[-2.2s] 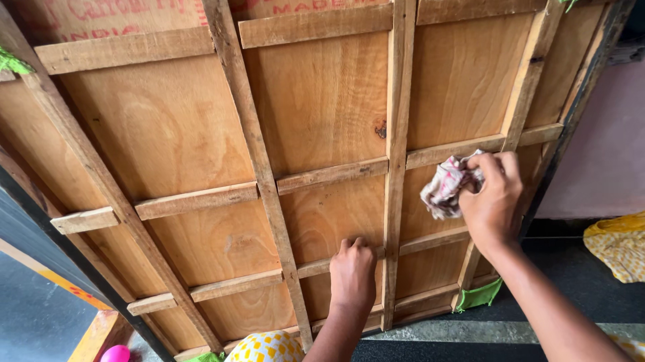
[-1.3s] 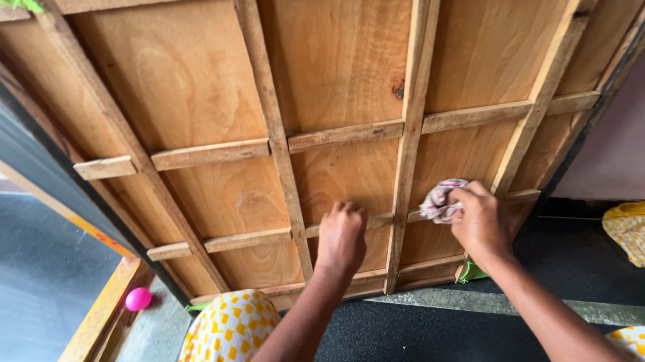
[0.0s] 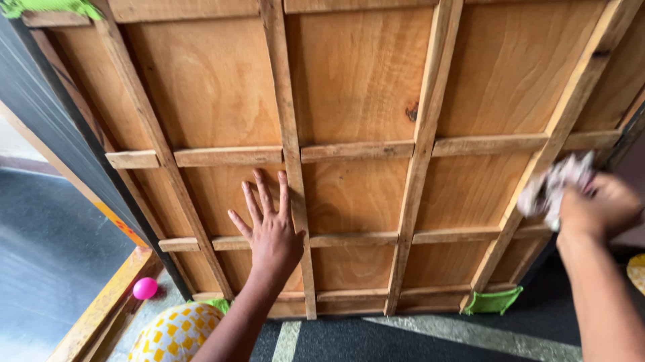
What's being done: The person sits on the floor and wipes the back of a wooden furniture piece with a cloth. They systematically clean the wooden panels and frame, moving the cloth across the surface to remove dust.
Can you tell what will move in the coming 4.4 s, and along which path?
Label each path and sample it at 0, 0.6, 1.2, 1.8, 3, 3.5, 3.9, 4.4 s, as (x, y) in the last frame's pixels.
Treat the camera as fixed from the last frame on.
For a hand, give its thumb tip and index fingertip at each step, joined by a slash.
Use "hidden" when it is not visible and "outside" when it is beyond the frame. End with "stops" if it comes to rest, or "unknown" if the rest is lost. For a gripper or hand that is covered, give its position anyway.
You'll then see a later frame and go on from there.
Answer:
white and pink patterned cloth: (554, 188) (523, 233) (392, 254) (276, 158) (231, 226) (202, 220) (180, 191) (233, 225)
left hand: (301, 233)/(279, 173) (299, 236)/(281, 176) (306, 253)/(283, 193) (242, 239)/(237, 216) (183, 220)/(178, 201) (164, 215)/(161, 206) (158, 214)/(154, 210) (172, 210)/(167, 206)
right hand: (567, 182)/(573, 176) (527, 230)/(545, 221) (386, 250)/(390, 241) (280, 202)/(263, 176) (237, 230)/(229, 224) (202, 238)/(198, 225) (187, 196)/(176, 183) (229, 234)/(221, 230)

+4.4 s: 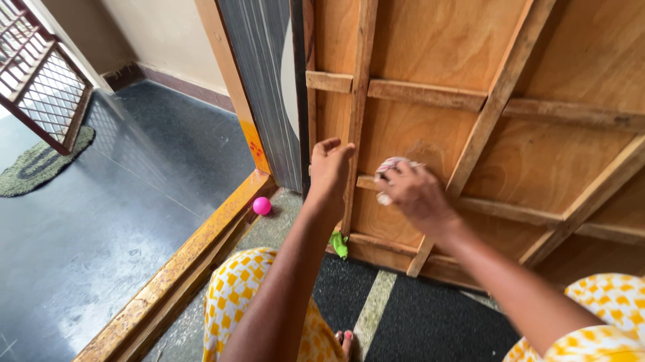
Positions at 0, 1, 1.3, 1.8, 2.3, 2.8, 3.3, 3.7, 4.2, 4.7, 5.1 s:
white and pink patterned cloth: (393, 175) (519, 229) (557, 254) (530, 287) outside (535, 291) (519, 249) (480, 268) (448, 257) (481, 245) (487, 272)
left hand: (350, 146)/(336, 141) (446, 192)/(421, 174) (451, 192)/(431, 168) (449, 205)/(441, 189) (429, 203)/(436, 202) (430, 202)/(437, 203) (432, 199)/(436, 201) (429, 202)/(436, 202) (428, 203)/(435, 203) (433, 200)/(438, 199) (434, 200)/(440, 201)
right hand: (387, 183)/(380, 176) (520, 252)/(523, 220) (558, 255)/(588, 250) (535, 277)/(552, 276) outside (539, 283)/(551, 291) (518, 251)/(526, 248) (474, 276)/(483, 268) (442, 268)/(444, 257) (475, 246)/(489, 236) (484, 282)/(488, 266)

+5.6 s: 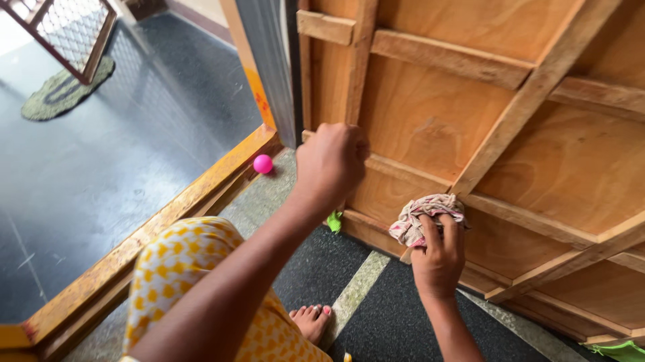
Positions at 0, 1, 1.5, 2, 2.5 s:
white and pink patterned cloth: (424, 218) (422, 237) outside outside outside
left hand: (357, 148)/(362, 151) outside/(238, 324) (332, 358)/(336, 291) (541, 182)/(639, 75) (478, 228)/(475, 214)
right hand: (421, 235)/(424, 219) (432, 209)/(457, 217) outside outside outside

